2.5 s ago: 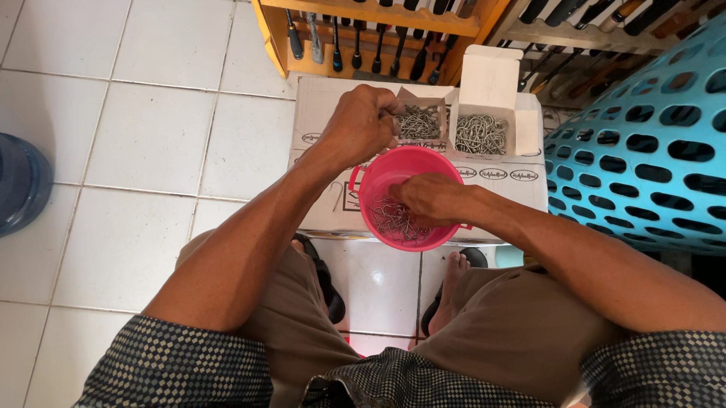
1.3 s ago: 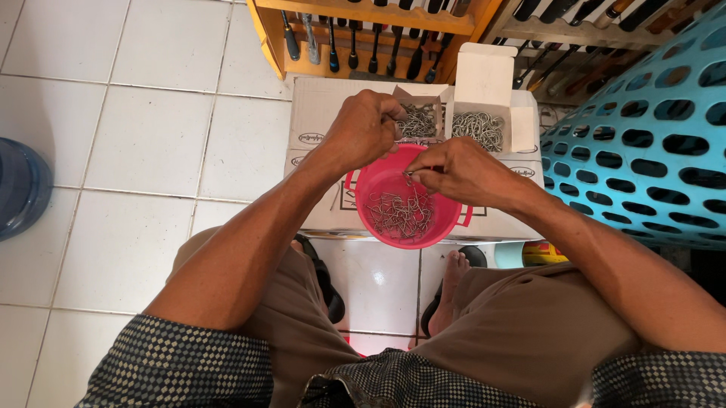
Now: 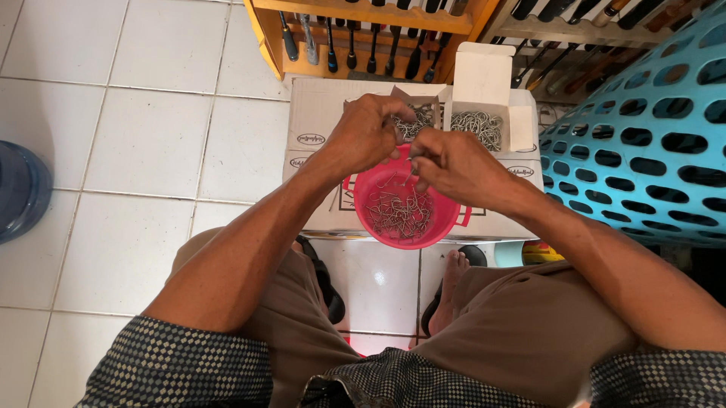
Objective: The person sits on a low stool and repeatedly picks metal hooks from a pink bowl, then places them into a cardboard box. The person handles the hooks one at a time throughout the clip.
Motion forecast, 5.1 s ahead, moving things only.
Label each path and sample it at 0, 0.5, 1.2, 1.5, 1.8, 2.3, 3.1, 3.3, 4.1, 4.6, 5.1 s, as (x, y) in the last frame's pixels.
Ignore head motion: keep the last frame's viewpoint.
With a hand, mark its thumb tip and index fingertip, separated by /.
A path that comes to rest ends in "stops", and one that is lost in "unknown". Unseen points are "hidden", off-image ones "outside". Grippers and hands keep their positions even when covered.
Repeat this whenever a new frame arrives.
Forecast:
metal hook: (412, 170) (417, 157) (420, 151) (419, 151) (418, 150) (419, 145) (429, 129) (426, 137) (434, 156) (429, 148) (434, 127)
metal hook: hidden hidden hidden hidden hidden hidden hidden hidden hidden (421, 143) (416, 125)
left hand: (392, 129)/(410, 122) (403, 164)/(411, 169) (405, 171)/(413, 172) (401, 161)/(409, 167) (403, 165)/(409, 173) (397, 154)/(412, 164) (416, 155)/(421, 165) (419, 156)/(422, 167) (397, 186)/(403, 192) (417, 148)/(430, 125) (408, 133)/(422, 115)
right hand: (419, 166)/(411, 167) (425, 146)/(418, 143) (435, 135)/(430, 132) (437, 134)/(432, 131) (430, 136)/(424, 130) (436, 131)/(425, 131) (444, 120)/(437, 121) (445, 131)/(432, 134) (440, 144)/(432, 148) (436, 141)/(431, 142) (442, 130)/(437, 126)

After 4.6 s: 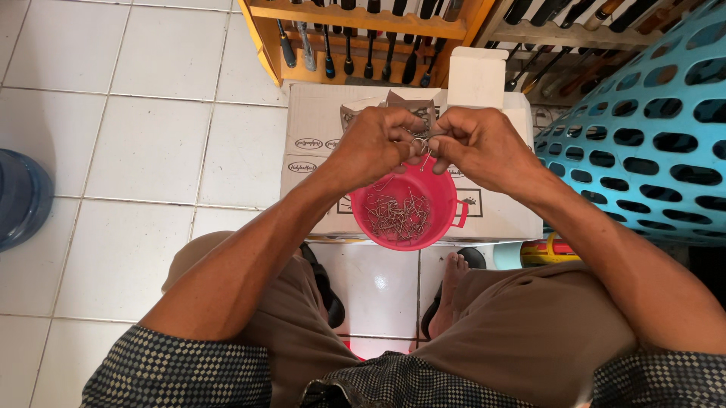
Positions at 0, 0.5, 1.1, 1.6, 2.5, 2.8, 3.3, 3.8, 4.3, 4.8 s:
metal hook: (425, 151) (430, 130) (425, 111) hidden hidden hidden hidden hidden hidden hidden
metal hook: hidden hidden hidden hidden (398, 185) (407, 157) (414, 137) (422, 126) (423, 126) (411, 152)
metal hook: (417, 145) (412, 128) (394, 104) (395, 107) (395, 120) (404, 127) (408, 136) (409, 142) (410, 147) hidden
left hand: (414, 150)/(426, 128) (404, 136)/(418, 118) (391, 108)/(401, 97) (387, 113)/(402, 100) (389, 121)/(406, 111) (394, 127)/(406, 121) (404, 134)/(416, 129) (403, 142)/(417, 131) (410, 156)/(412, 147) (403, 170)/(405, 167)
right hand: (432, 144)/(427, 144) (438, 132)/(432, 129) (440, 109)/(430, 111) (395, 209)/(381, 201) (404, 180)/(395, 184) (416, 153)/(410, 152) (423, 139)/(421, 134) (434, 124)/(432, 120) (434, 120)/(430, 116) (419, 147)/(409, 156)

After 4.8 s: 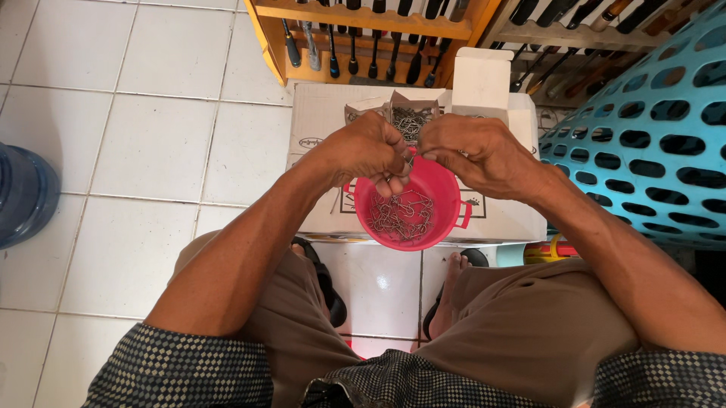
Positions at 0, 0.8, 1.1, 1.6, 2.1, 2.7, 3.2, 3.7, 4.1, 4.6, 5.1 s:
metal hook: (415, 153) (422, 145) (424, 140) (429, 135) (430, 135) (429, 119) (409, 112) hidden hidden hidden hidden
metal hook: hidden hidden hidden hidden hidden (388, 107) (374, 103) (377, 120) (381, 125) (380, 130) (387, 114)
left hand: (406, 171)/(409, 168) (400, 150)/(422, 145) (404, 141)/(419, 140) (409, 148)/(425, 144) (414, 144)/(426, 140) (375, 106)/(388, 106) (361, 99)/(373, 101) (366, 119)/(373, 128) (380, 118)/(388, 124) (381, 118)/(392, 116) (351, 97)/(365, 97)
right hand: (424, 148)/(413, 156) (432, 143)/(426, 144) (435, 146)/(428, 142) (439, 134)/(435, 130) (439, 137)/(437, 131) (434, 121)/(432, 127) (415, 109)/(414, 116) (381, 116)/(381, 121) (386, 122)/(386, 121) (387, 124)/(385, 117) (405, 120)/(399, 127)

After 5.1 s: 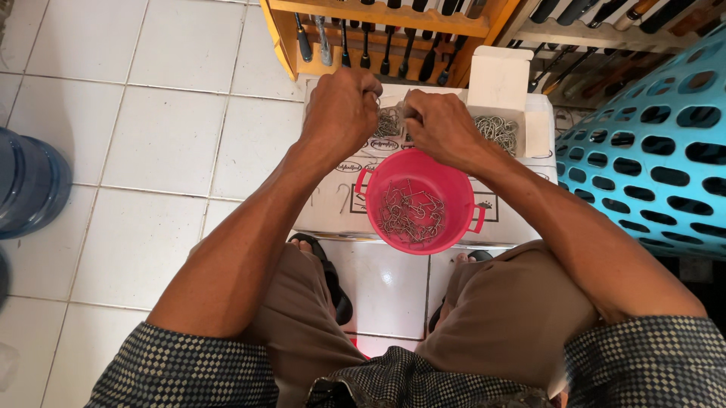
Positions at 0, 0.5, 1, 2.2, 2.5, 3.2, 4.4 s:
metal hook: hidden hidden hidden (409, 191) (414, 195) (429, 179) (421, 179)
left hand: (366, 96)/(380, 95) (368, 99)/(386, 97) (384, 100)/(400, 101) (389, 122)/(404, 120) (406, 116)/(419, 124) (427, 143)/(435, 149) (414, 176)/(415, 180)
right hand: (419, 119)/(413, 127) (393, 157)/(399, 171) (395, 217)/(394, 218) (411, 190)/(405, 190) (418, 194)/(409, 193) (437, 180)/(435, 169) (423, 197)/(420, 182)

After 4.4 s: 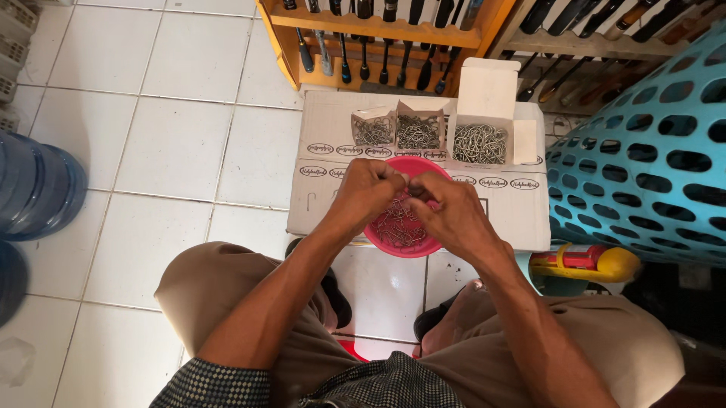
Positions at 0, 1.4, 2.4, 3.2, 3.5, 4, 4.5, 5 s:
pink plastic bowl: (408, 207) (408, 207) (408, 207) (412, 205) (419, 196) stops
left hand: (402, 184)/(404, 187) (368, 137)/(371, 137) (395, 127)/(400, 131) (389, 145)/(397, 145) (394, 150)/(402, 153) (402, 171)/(409, 170) (406, 175)/(408, 177) (397, 176)/(411, 176)
right hand: (408, 204)/(406, 190) (400, 222)/(397, 214) (395, 225)/(393, 226) (410, 205)/(414, 210) (421, 190)/(415, 193) (424, 178)/(417, 178) (420, 184)/(409, 181) (418, 171)/(420, 165)

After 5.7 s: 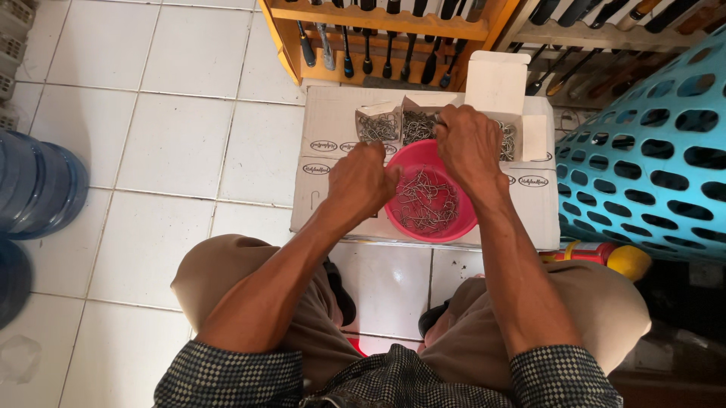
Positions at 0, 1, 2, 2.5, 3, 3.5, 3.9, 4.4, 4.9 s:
metal hook: hidden hidden (413, 171) (407, 160) (412, 153) (439, 117) hidden hidden hidden
left hand: (395, 172)/(384, 166) (380, 145)/(389, 144) (400, 156)/(405, 157) (400, 148)/(402, 144) (393, 152)/(405, 145) (381, 142)/(400, 137) (378, 135)/(398, 129) (380, 133)/(399, 127) (370, 138)/(388, 133)
right hand: (441, 132)/(444, 133) (404, 166)/(402, 173) (411, 179)/(412, 182) (426, 182)/(414, 154) (427, 156)/(418, 148) (445, 126)/(442, 120) (417, 145)/(410, 148) (411, 191)/(408, 196) (423, 178)/(419, 182)

